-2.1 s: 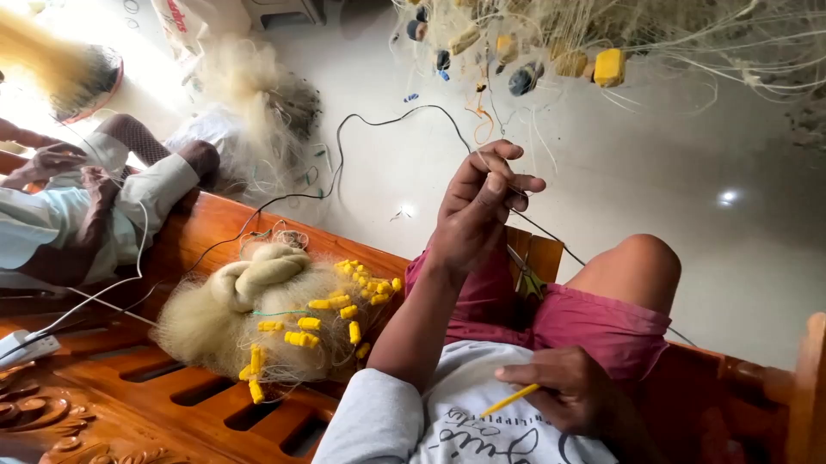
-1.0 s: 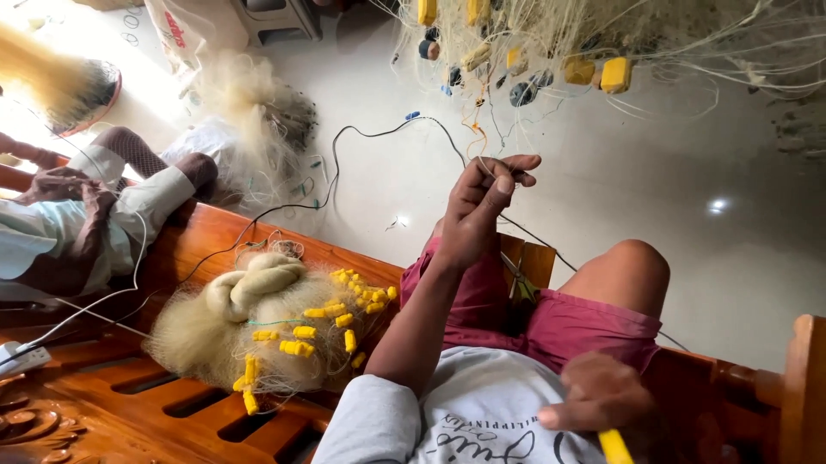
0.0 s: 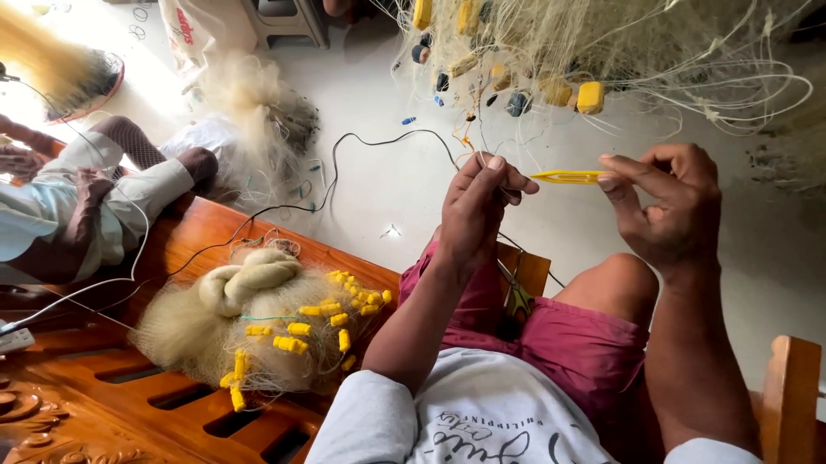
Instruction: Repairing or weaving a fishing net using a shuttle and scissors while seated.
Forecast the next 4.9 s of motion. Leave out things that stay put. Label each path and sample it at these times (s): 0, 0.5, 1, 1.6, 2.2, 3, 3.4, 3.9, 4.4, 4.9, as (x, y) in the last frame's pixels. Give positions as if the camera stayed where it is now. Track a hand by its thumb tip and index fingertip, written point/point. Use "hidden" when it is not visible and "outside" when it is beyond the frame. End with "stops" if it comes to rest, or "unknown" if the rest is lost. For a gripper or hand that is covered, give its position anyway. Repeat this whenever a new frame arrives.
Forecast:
yellow netting shuttle: (574, 177) (556, 163) outside (761, 387) (674, 447) (567, 182) (557, 172) (816, 278) (650, 333) (570, 408)
pale nylon fishing net: (555, 46) (578, 45) (581, 54) (588, 68) (582, 70) (561, 57) (571, 42) (580, 45) (587, 60) (594, 60)
left hand: (498, 163)/(504, 177) (554, 161)/(560, 170) (534, 157)/(539, 171) (529, 157)/(530, 171) (533, 172)/(519, 179) (497, 161)/(502, 180) (544, 158)/(546, 180) (531, 152)/(538, 166) (524, 151)/(529, 167) (549, 171)/(522, 184)
right hand: (606, 173)/(609, 155) (549, 184)/(565, 145) (817, 315)/(777, 292) (723, 384)/(712, 369) (593, 415)/(578, 405) (596, 179)/(601, 166) (565, 188)/(595, 143) (804, 292)/(776, 271) (631, 339)/(626, 324) (552, 400)/(531, 385)

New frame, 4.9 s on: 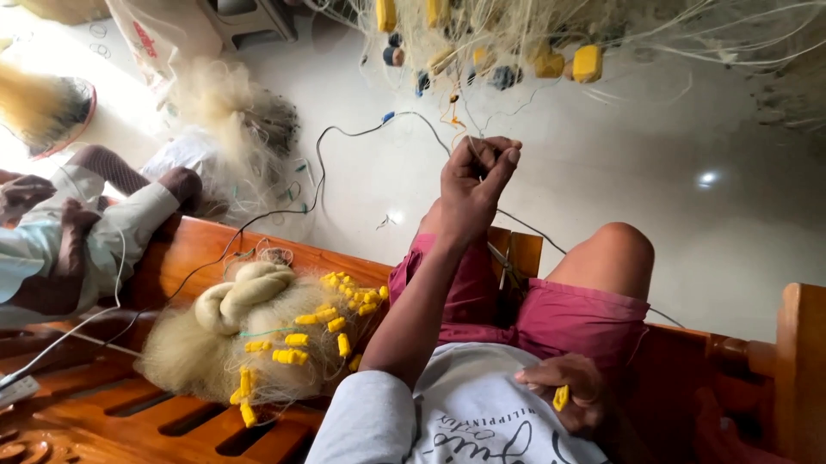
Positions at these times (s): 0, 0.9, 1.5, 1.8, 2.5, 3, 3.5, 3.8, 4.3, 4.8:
yellow netting shuttle: (561, 398) (587, 154) (508, 160) (777, 252) (604, 300) (580, 285) (498, 191) (485, 185) (488, 175) (480, 183)
green-handled scissors: (507, 269) (507, 269) (507, 269) (507, 269) (507, 269) (507, 269) (507, 269) (507, 269) (508, 265) (569, 230)
pale nylon fishing net: (542, 28) outside outside (527, 1) (544, 29) (538, 40) (544, 19) (547, 5) outside outside
left hand: (511, 156)/(486, 173) (467, 150)/(480, 168) (527, 149)/(532, 158) (517, 144)/(527, 158) (513, 154)/(514, 164) (528, 150)/(505, 160) (540, 206)/(537, 162) (481, 147)/(497, 151) (505, 142)/(512, 148) (502, 152)/(509, 159)
right hand: (542, 392)/(520, 379) (621, 148)/(628, 126) (517, 164)/(519, 133) (796, 274)/(760, 252) (590, 316)/(576, 314) (563, 301)/(561, 317) (534, 220)/(525, 194) (571, 230)/(614, 210) (529, 296)/(522, 282) (551, 256)/(572, 232)

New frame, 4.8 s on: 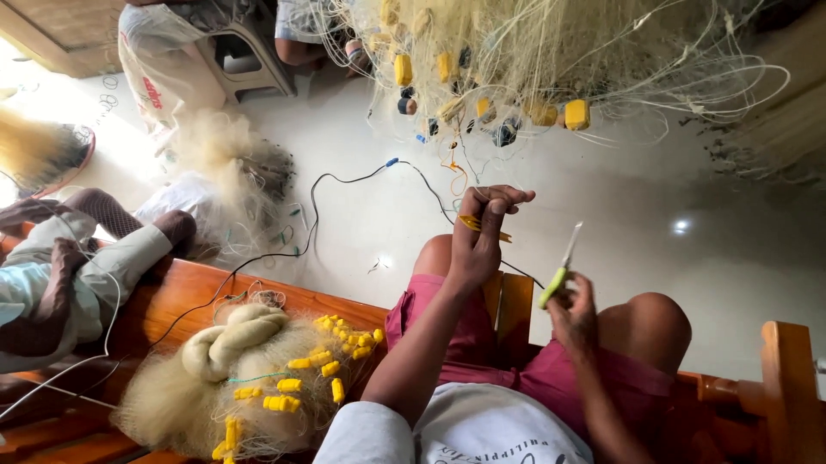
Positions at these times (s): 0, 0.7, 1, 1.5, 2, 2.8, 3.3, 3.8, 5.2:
yellow netting shuttle: (480, 228) (502, 245) (503, 246) (499, 244) (489, 232) (584, 238) (754, 280) (743, 198) (712, 223)
green-handled scissors: (560, 273) (570, 265) (573, 257) (571, 253) (545, 266) (542, 347) stops
blue and black net float: (505, 134) (505, 134) (505, 134) (505, 134) (505, 134) (536, 144) (561, 169) (606, 182) (598, 226)
pale nylon fishing net: (523, 58) (511, 69) (509, 69) (514, 71) (526, 67) (519, 20) (521, 30) (536, 42) (533, 50)
left hand: (500, 201)/(506, 207) (525, 220)/(533, 222) (531, 221)/(538, 222) (532, 220)/(541, 221) (493, 199)/(503, 202) (596, 211)/(599, 210) (693, 264)/(669, 218) (727, 243)/(742, 234) (605, 237)/(579, 215)
right hand: (545, 297)/(563, 274) (549, 286)/(579, 249) (550, 277)/(581, 242) (551, 272)/(580, 239) (536, 290)/(551, 265) (634, 263)/(632, 252) outside (802, 228)/(682, 211) (755, 163)/(718, 160)

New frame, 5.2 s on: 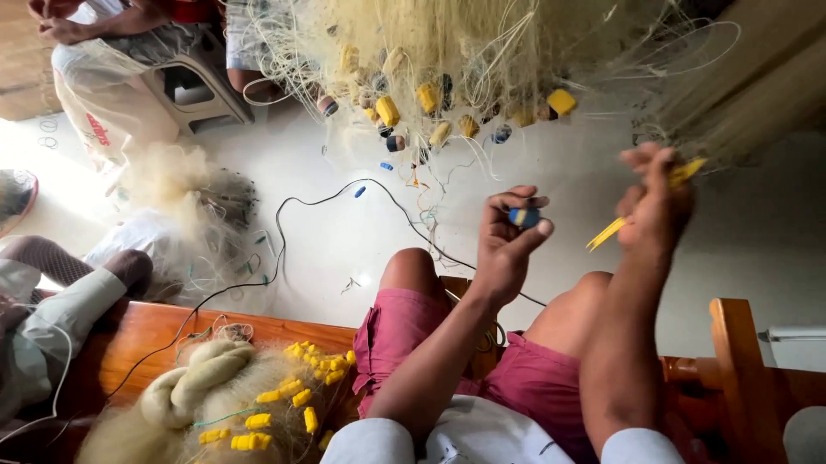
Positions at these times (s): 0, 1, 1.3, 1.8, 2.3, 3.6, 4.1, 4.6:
yellow netting shuttle: (643, 206) (723, 195) (693, 206) (578, 257) (632, 260) (751, 249) (736, 253) (684, 248)
blue and black net float: (523, 217) (697, 176) (670, 192) (630, 184) (579, 174) (664, 161) (671, 179) (650, 158)
pale nylon fishing net: (458, 58) (446, 41) (448, 54) (462, 64) (464, 60) (466, 53) (462, 53) (469, 54)
left hand: (547, 229)/(521, 210) (464, 179)/(471, 164) (455, 226)/(465, 210) (546, 229)/(558, 213) (523, 146)/(490, 113) (568, 218)/(572, 221) (525, 133)/(536, 126) (463, 205)/(461, 205)
right hand: (671, 148)/(641, 148) (747, 141)/(727, 147) (711, 154)/(687, 162) (615, 232)/(553, 232) (651, 215)/(625, 211) (808, 197)/(779, 196) (777, 200)/(759, 203) (713, 198)/(702, 200)

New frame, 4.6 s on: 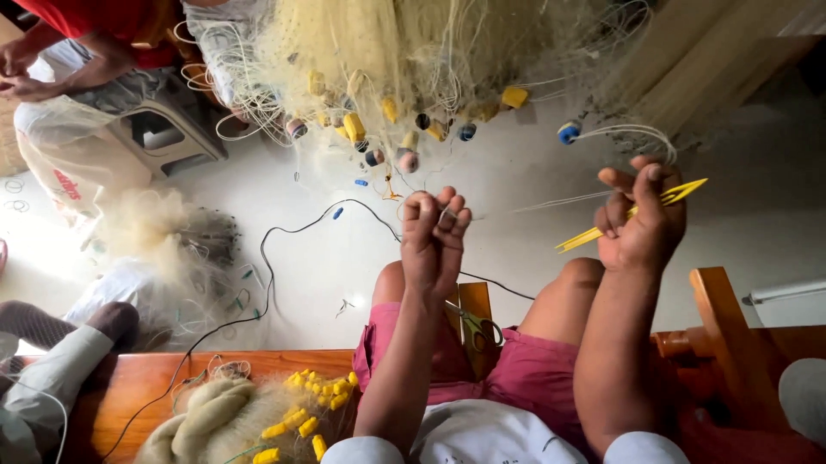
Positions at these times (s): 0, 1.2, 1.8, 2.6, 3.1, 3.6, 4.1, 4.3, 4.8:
yellow netting shuttle: (632, 215) (602, 210) (610, 231) (648, 239) (589, 238) (561, 252) (663, 230) (677, 216) (698, 210)
blue and black net float: (569, 133) (469, 133) stops
dark grey and pink net float: (408, 160) (470, 176) (452, 195) (470, 231) (514, 236) (515, 228) (638, 189) (668, 176) (702, 170)
pale nylon fishing net: (413, 64) (406, 81) (409, 72) (403, 91) (396, 94) (394, 95) (400, 83) (403, 81) (406, 85)
left hand: (429, 204)/(427, 205) (547, 230)/(540, 228) (445, 184)/(449, 174) (458, 230)/(456, 219) (511, 239)/(504, 222) (519, 242)/(503, 216) (442, 131)/(448, 115) (451, 169)/(456, 156) (390, 182)/(430, 192)
right hand: (649, 166)/(640, 170) (593, 188)/(570, 181) (626, 191)/(628, 178) (668, 196)/(674, 195) (621, 192)/(584, 193) (533, 233)/(529, 214) (679, 188)/(661, 196) (678, 178)/(691, 179) (715, 181)/(722, 195)

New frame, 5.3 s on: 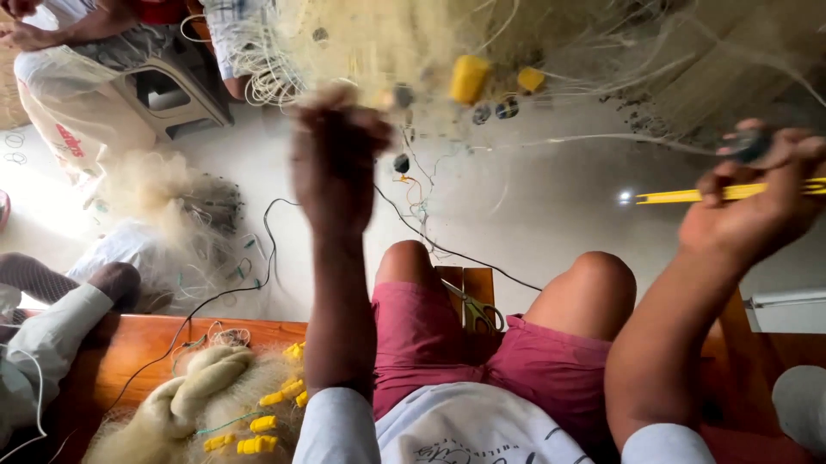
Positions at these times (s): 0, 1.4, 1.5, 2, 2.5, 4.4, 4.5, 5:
yellow netting shuttle: (733, 192) (723, 187) (720, 193) (698, 206) (568, 214) (753, 201) hidden hidden
dark grey and pink net float: (754, 146) (731, 148) (722, 154) (694, 167) hidden (718, 124) hidden hidden
yellow net float: (470, 79) (470, 79) (470, 79) (470, 79) (470, 79) (445, 124) (452, 130) (506, 189)
left hand: (302, 121)/(346, 92) (459, 188)/(463, 176) (462, 193)/(456, 190) (440, 219)/(432, 218) (507, 197)/(496, 192) (453, 125)/(461, 106) (453, 127)/(460, 106) (502, 207)/(498, 172)
right hand: (767, 145)/(775, 151) (736, 147)/(750, 151) (725, 156)/(742, 164) (697, 172)/(717, 176) (610, 147)/(557, 167) (819, 184)/(808, 191) unknown

